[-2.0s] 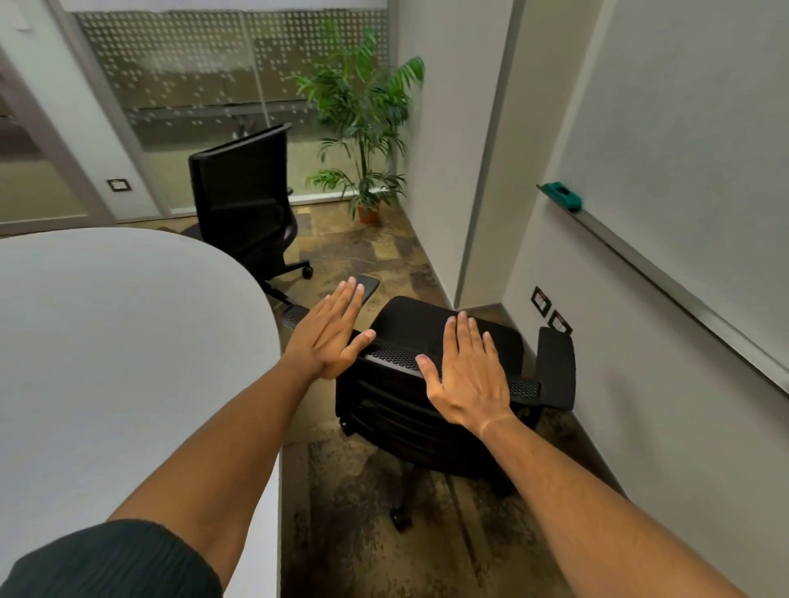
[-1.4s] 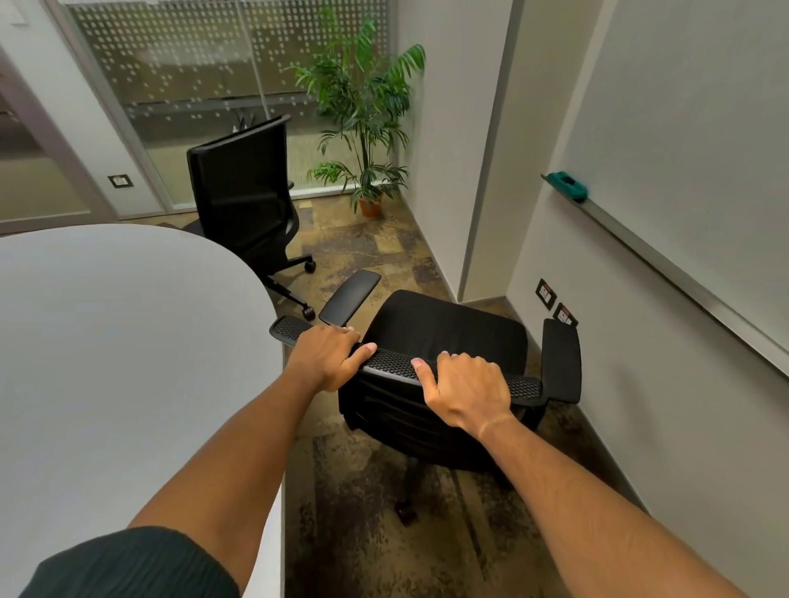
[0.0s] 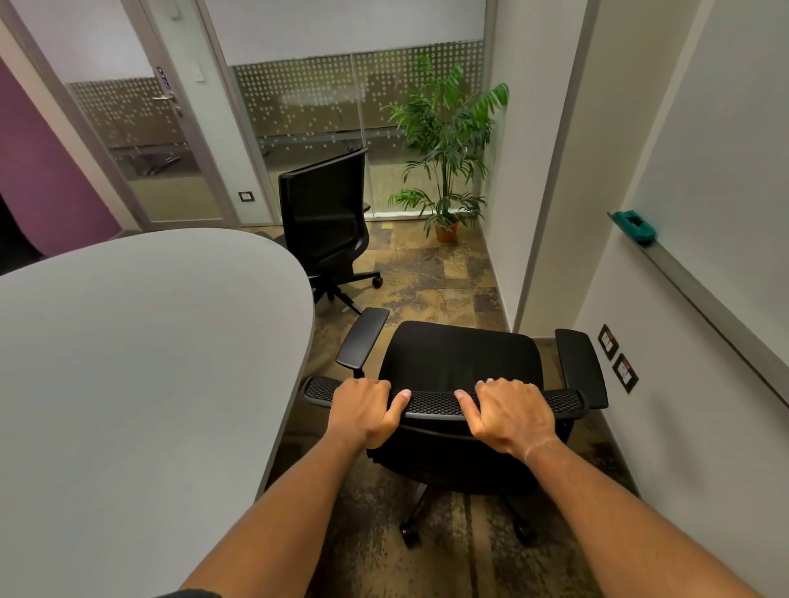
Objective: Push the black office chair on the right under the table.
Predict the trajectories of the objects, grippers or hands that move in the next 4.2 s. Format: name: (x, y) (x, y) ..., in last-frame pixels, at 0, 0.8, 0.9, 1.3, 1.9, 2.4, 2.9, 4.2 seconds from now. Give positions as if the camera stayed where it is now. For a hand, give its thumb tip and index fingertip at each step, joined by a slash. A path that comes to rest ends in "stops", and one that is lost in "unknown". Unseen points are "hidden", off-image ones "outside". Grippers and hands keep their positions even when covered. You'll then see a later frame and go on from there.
black office chair with slatted mesh back: (446, 413) (382, 442) (378, 445) (378, 448) (365, 457) (374, 443) (398, 448) (361, 537)
left hand: (406, 389)/(381, 403) (353, 415)/(330, 444) (352, 420)/(328, 450) (362, 422)/(331, 434) (360, 428)/(316, 412) (362, 421)/(314, 406) (376, 443)/(348, 487) (351, 545)/(262, 562)
right hand: (458, 388)/(486, 409) (408, 397)/(436, 409) (407, 396)/(431, 405) (396, 387)/(419, 392) (389, 391)/(405, 387) (385, 391)/(398, 395) (393, 413)/(411, 416) (356, 502)/(319, 466)

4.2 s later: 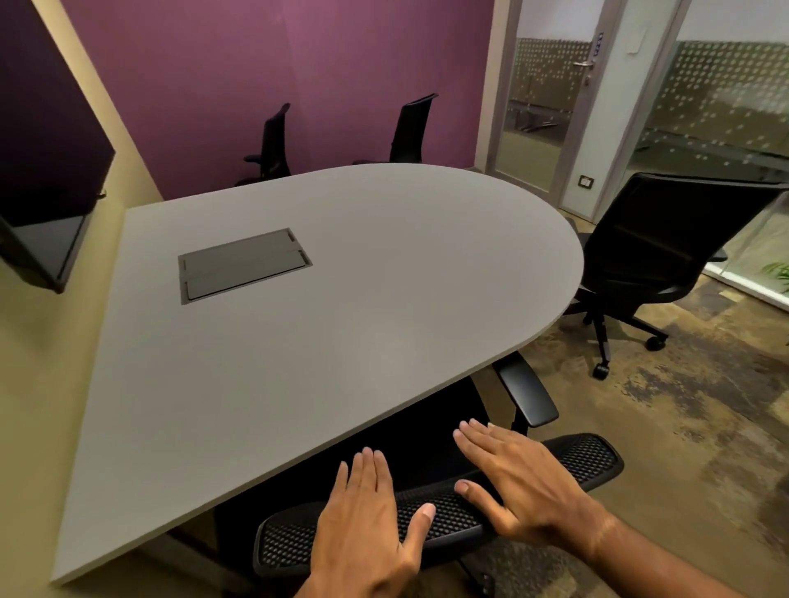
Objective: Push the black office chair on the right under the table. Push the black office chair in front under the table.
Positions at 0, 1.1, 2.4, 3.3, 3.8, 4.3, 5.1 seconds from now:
black office chair with slatted mesh back: (438, 506) (395, 487) (376, 474) (400, 444) (400, 444) (400, 444) hidden
left hand: (427, 501)/(376, 438) (378, 461)/(321, 404) (358, 426)/(297, 384) (410, 357)/(368, 299) (536, 288)/(506, 226) (626, 258)/(607, 204) (698, 187)/(681, 153)
right hand: (457, 481)/(456, 427) (401, 433)/(410, 381) (374, 409)/(388, 353) (430, 345)/(457, 287) (555, 286)/(601, 234) (645, 261)/(704, 224) (717, 188)/(772, 159)

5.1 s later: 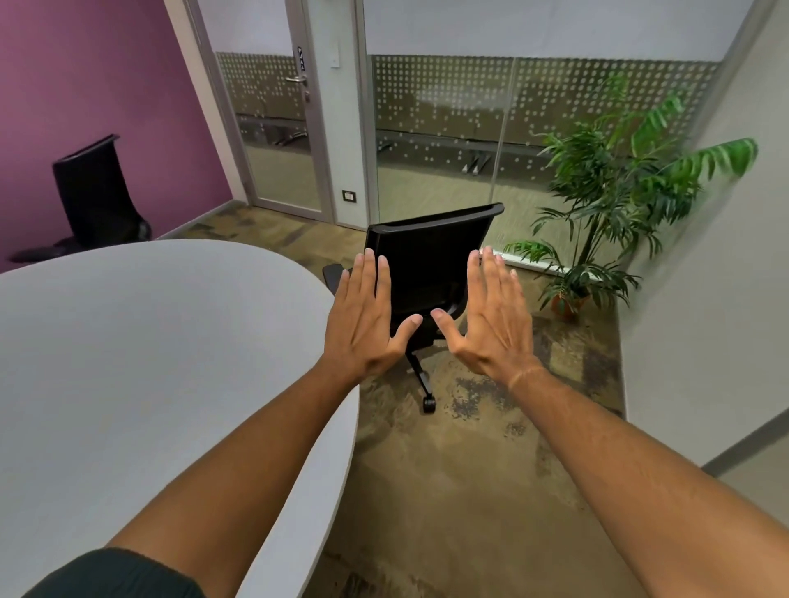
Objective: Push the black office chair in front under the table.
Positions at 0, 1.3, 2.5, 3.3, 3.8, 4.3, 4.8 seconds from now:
black office chair with solid back: (428, 281) (428, 281) (416, 283) (419, 304) (427, 312) (432, 313) (435, 317)
left hand: (417, 311)/(380, 257) (441, 216)/(414, 195) (437, 225)/(408, 231) (430, 247)/(402, 255) (448, 256)/(426, 276) (462, 254)/(442, 273) (471, 256)/(449, 278)
right hand: (438, 307)/(479, 252) (463, 207)/(476, 185) (459, 218)/(462, 222) (468, 244)/(467, 242) (480, 248)/(475, 241) (491, 242)/(482, 241) (498, 245)/(486, 242)

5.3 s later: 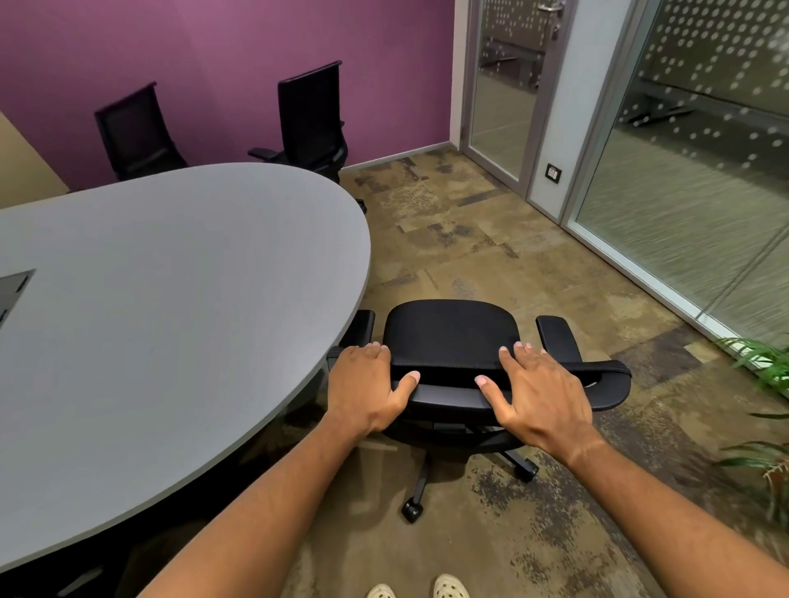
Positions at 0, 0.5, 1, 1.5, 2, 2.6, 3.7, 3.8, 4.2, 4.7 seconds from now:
black office chair with solid back: (450, 390) (446, 393) (437, 408) (417, 428) (384, 452) (326, 458) (266, 459) (253, 460) (202, 474) (169, 475)
left hand: (417, 368)/(389, 370) (413, 372)/(387, 377) (394, 405)/(369, 410) (379, 470)/(337, 448) (347, 511)/(298, 489) (290, 505)/(231, 486) (219, 484)/(156, 470) (203, 488)/(145, 475) (137, 498)/(84, 480) (121, 482)/(48, 471)
right hand: (484, 375)/(508, 350) (480, 379)/(507, 354) (469, 410)/(495, 380) (460, 452)/(482, 412) (428, 473)/(442, 421) (366, 462)/(377, 406) (290, 431)/(299, 367) (276, 434)/(288, 371) (215, 448)/(239, 381) (187, 443)/(215, 376)

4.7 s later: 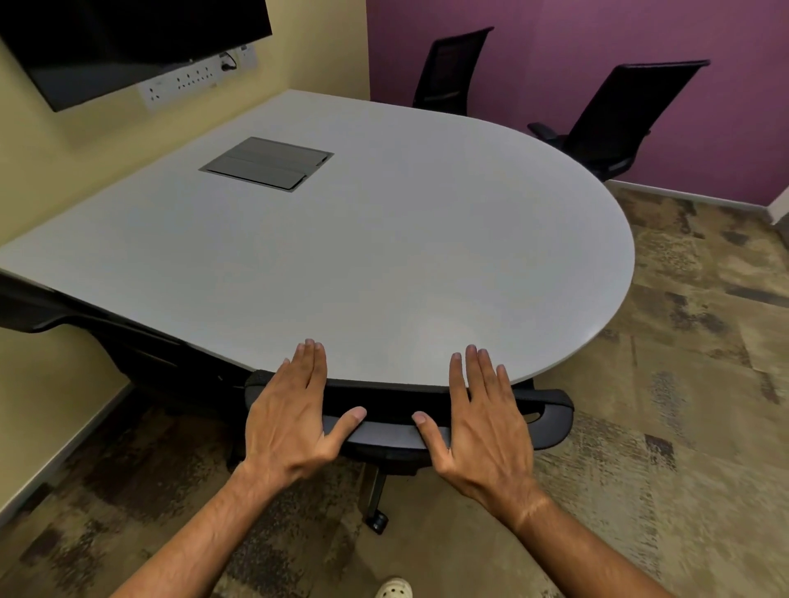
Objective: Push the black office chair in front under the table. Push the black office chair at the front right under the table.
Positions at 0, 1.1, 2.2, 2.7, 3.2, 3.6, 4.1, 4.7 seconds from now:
black office chair with solid back: (388, 422) (409, 427) (408, 420) (408, 420) (408, 420) hidden hidden hidden
left hand: (361, 403)/(314, 346) (379, 399)/(326, 343) (503, 327)/(472, 245) (685, 298)/(668, 214) outside outside outside outside
right hand: (418, 409)/(460, 358) (436, 398)/(472, 341) (540, 331)/(607, 275) (725, 301)/outside outside outside outside outside

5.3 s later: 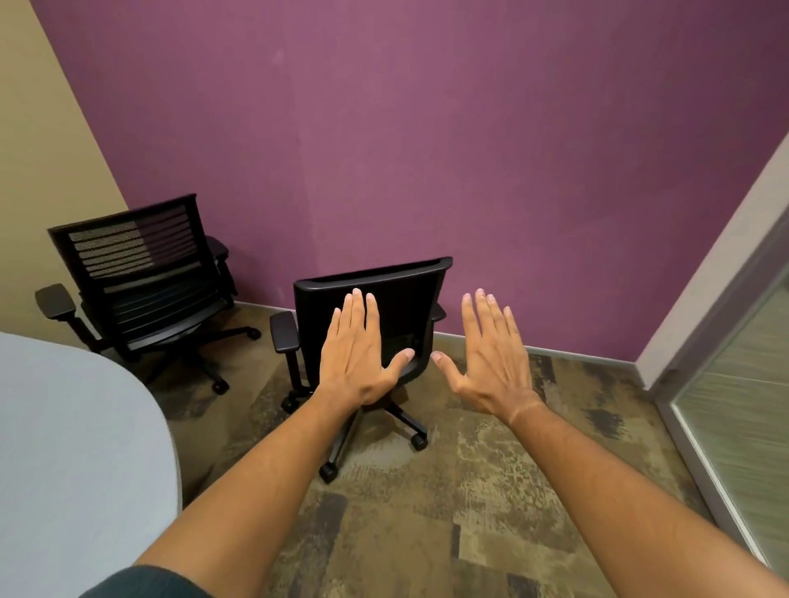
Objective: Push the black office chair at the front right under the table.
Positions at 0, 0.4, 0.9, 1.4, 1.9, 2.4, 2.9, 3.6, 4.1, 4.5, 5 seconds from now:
black office chair with solid back: (382, 333) (382, 333) (382, 333) (369, 331) (368, 334) (373, 333) (370, 334) (349, 328) (335, 328) (320, 324) (293, 329)
left hand: (411, 346)/(367, 292) (393, 298)/(356, 264) (381, 267)/(351, 248) (374, 269)/(340, 278) (375, 275)/(345, 291) (400, 271)/(367, 294) (411, 267)/(381, 296) (403, 255)/(357, 275) (389, 251)/(346, 273) (368, 244)/(332, 267) (336, 245)/(304, 270)
right hand: (437, 348)/(471, 295) (412, 292)/(433, 254) (403, 262)/(409, 238) (395, 268)/(403, 261) (393, 268)/(401, 265) (412, 265)/(409, 260) (417, 260)/(411, 256) (400, 250)/(387, 244) (378, 247)/(362, 240) (359, 239)/(340, 237) (328, 241)/(306, 244)

